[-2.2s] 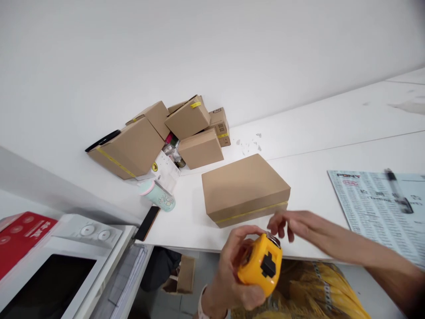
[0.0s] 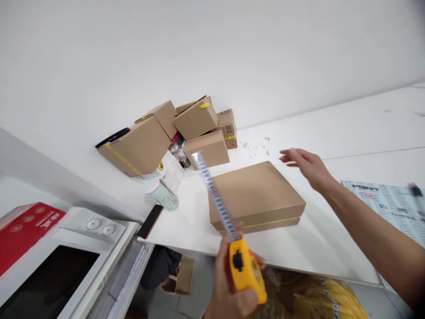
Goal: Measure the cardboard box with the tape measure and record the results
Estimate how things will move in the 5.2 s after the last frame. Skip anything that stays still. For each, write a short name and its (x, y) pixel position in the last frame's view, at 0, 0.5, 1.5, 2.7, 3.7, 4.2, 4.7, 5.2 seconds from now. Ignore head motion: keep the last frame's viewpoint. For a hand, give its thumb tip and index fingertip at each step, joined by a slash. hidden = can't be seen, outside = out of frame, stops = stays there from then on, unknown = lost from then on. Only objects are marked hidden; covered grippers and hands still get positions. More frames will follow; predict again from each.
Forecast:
flat cardboard box with yellow tape: (257, 197) (270, 204) (272, 190) (268, 199) (252, 189) stops
yellow tape measure: (246, 270) (211, 237) (291, 270) (272, 278) (316, 288) (239, 184) (236, 180) (231, 179)
light blue printed report sheet: (393, 211) (393, 211) (393, 211) (393, 211) (393, 211) outside (374, 274) (385, 273)
black and clear pen: (418, 195) (418, 195) (418, 195) (418, 195) (418, 195) (421, 198) (354, 210) outside
left hand: (255, 294)/(239, 233) (216, 239)/(213, 210) (310, 293)/(293, 248) outside/(275, 253) outside/(287, 239) (247, 188)/(234, 167) (243, 180)/(234, 167) (389, 259)/(377, 233)
right hand: (288, 149)/(280, 155) (299, 189)/(297, 177) (284, 164)/(263, 159) (281, 183)/(277, 168) (340, 258)/(322, 249) (397, 205)/(398, 197) (357, 223)/(341, 213) (407, 199)/(394, 182)

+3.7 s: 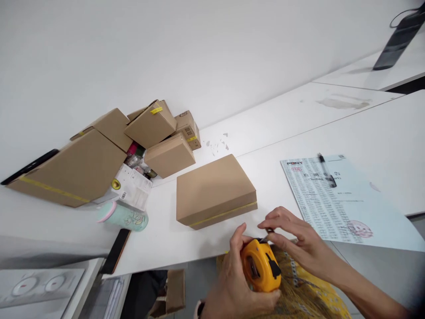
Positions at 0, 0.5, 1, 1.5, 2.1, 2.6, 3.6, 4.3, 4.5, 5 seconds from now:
yellow tape measure: (261, 265) (196, 189) (195, 183) (191, 183) stops
light blue printed report sheet: (339, 202) (334, 204) (305, 232) (309, 229) (297, 215) stops
black and clear pen: (327, 170) (322, 166) (287, 185) (320, 164) (302, 158) (295, 157) stops
left hand: (277, 301)/(242, 227) (203, 190)/(189, 173) (201, 182)/(192, 172) (308, 218)/(300, 200) (310, 206)/(289, 185) (308, 207)/(287, 182) (306, 204)/(286, 181) unknown
right hand: (270, 234)/(258, 230) (312, 173)/(313, 167) (291, 195)/(282, 190) (311, 170)/(303, 158) (276, 162)/(280, 168) (275, 167)/(284, 173) stops

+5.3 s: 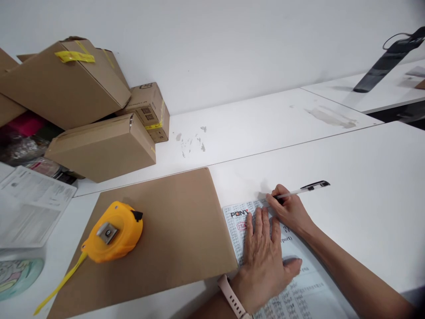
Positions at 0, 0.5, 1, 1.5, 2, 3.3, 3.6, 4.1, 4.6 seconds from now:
yellow tape measure: (113, 232) (113, 232) (113, 232) (113, 232) (113, 232) (114, 229) (129, 219) (124, 312) (17, 266)
black and clear pen: (297, 191) (298, 191) (298, 190) (298, 189) (302, 189) (293, 301) stops
left hand: (306, 261)/(276, 217) (307, 262)/(277, 218) (306, 261)/(277, 217) (306, 261)/(276, 217) (305, 260)/(276, 217) (138, 282)/(111, 257) (114, 261)/(102, 232) unknown
right hand: (265, 195)/(275, 203) (267, 194)/(275, 202) (267, 194)/(276, 202) (267, 195)/(276, 202) (268, 194)/(279, 202) (272, 190)/(267, 179) (325, 206)/(298, 177) unknown

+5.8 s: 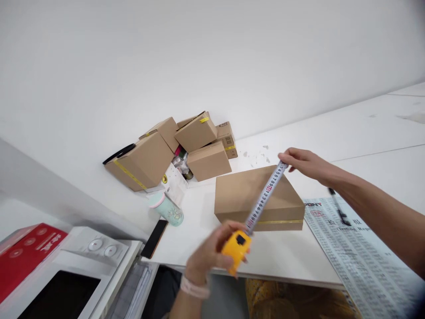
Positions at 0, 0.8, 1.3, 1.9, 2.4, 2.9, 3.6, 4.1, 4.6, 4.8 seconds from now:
flat cardboard box with yellow tape: (258, 198) (258, 198) (258, 198) (259, 197) (256, 187) (255, 185) (255, 185) (254, 182) (250, 182) (250, 196)
yellow tape measure: (236, 250) (283, 241) (245, 245) (204, 216) (280, 252) (291, 254) (296, 249) (291, 246) (277, 255) (279, 259)
left hand: (236, 263)/(244, 232) (283, 235)/(283, 221) (247, 249)/(239, 217) (199, 212)/(206, 200) (291, 269)/(279, 228) (305, 265)/(288, 229) (317, 264)/(291, 228) (314, 263)/(287, 225) (291, 269)/(273, 231) (300, 281)/(277, 236)
right hand: (276, 155)/(285, 165) (251, 166)/(259, 172) (282, 146)/(274, 154) (284, 178)/(282, 178) (273, 154)/(262, 154) (272, 158)/(254, 158) (271, 157)/(255, 158) (269, 152)/(254, 148) (256, 154)/(254, 153) (274, 145)/(266, 147)

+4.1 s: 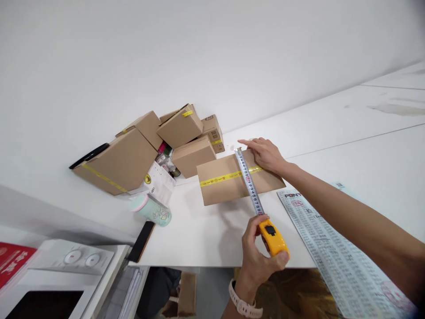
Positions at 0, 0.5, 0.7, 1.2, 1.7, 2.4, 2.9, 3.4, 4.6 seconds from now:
flat cardboard box with yellow tape: (239, 177) (236, 178) (233, 191) stops
yellow tape measure: (273, 239) (260, 251) (262, 254) (288, 267) (187, 189) (186, 220) (223, 188) (221, 185) (221, 185)
light blue printed report sheet: (339, 243) (339, 243) (339, 243) (339, 243) (339, 243) (339, 243) (339, 243) (356, 251) (338, 220)
black and clear pen: (310, 180) (310, 180) (310, 180) (310, 180) (310, 180) (310, 180) (348, 182) (343, 169) (345, 164)
left hand: (292, 257)/(269, 220) (271, 265)/(256, 227) (279, 276)/(260, 231) (300, 303)/(270, 229) (190, 190)/(185, 181) (195, 222)/(178, 205) (228, 189)/(217, 177) (356, 221)/(332, 198) (356, 224)/(331, 195)
right hand: (252, 147)/(238, 143) (240, 148)/(239, 148) (255, 139)/(249, 142) (304, 225)/(294, 227) (268, 148)/(264, 147) (319, 192)/(320, 193) (338, 176)/(322, 176) (331, 164)/(316, 167) (318, 179)/(329, 186)

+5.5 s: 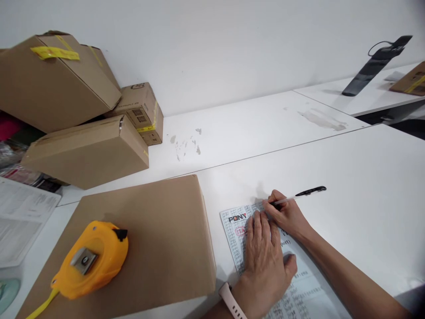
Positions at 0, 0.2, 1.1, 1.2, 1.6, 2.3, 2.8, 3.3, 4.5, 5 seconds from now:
black and clear pen: (296, 196) (295, 195) (296, 194) (296, 195) (295, 194) (296, 194) (295, 193) (295, 193) (294, 192) (309, 247)
right hand: (260, 200)/(271, 209) (261, 200)/(271, 209) (263, 200)/(273, 207) (264, 199)/(272, 206) (263, 200)/(273, 207) (264, 199)/(274, 207) (265, 200)/(274, 207) (265, 199)/(274, 206) (266, 199)/(275, 206) (271, 198)/(259, 196)

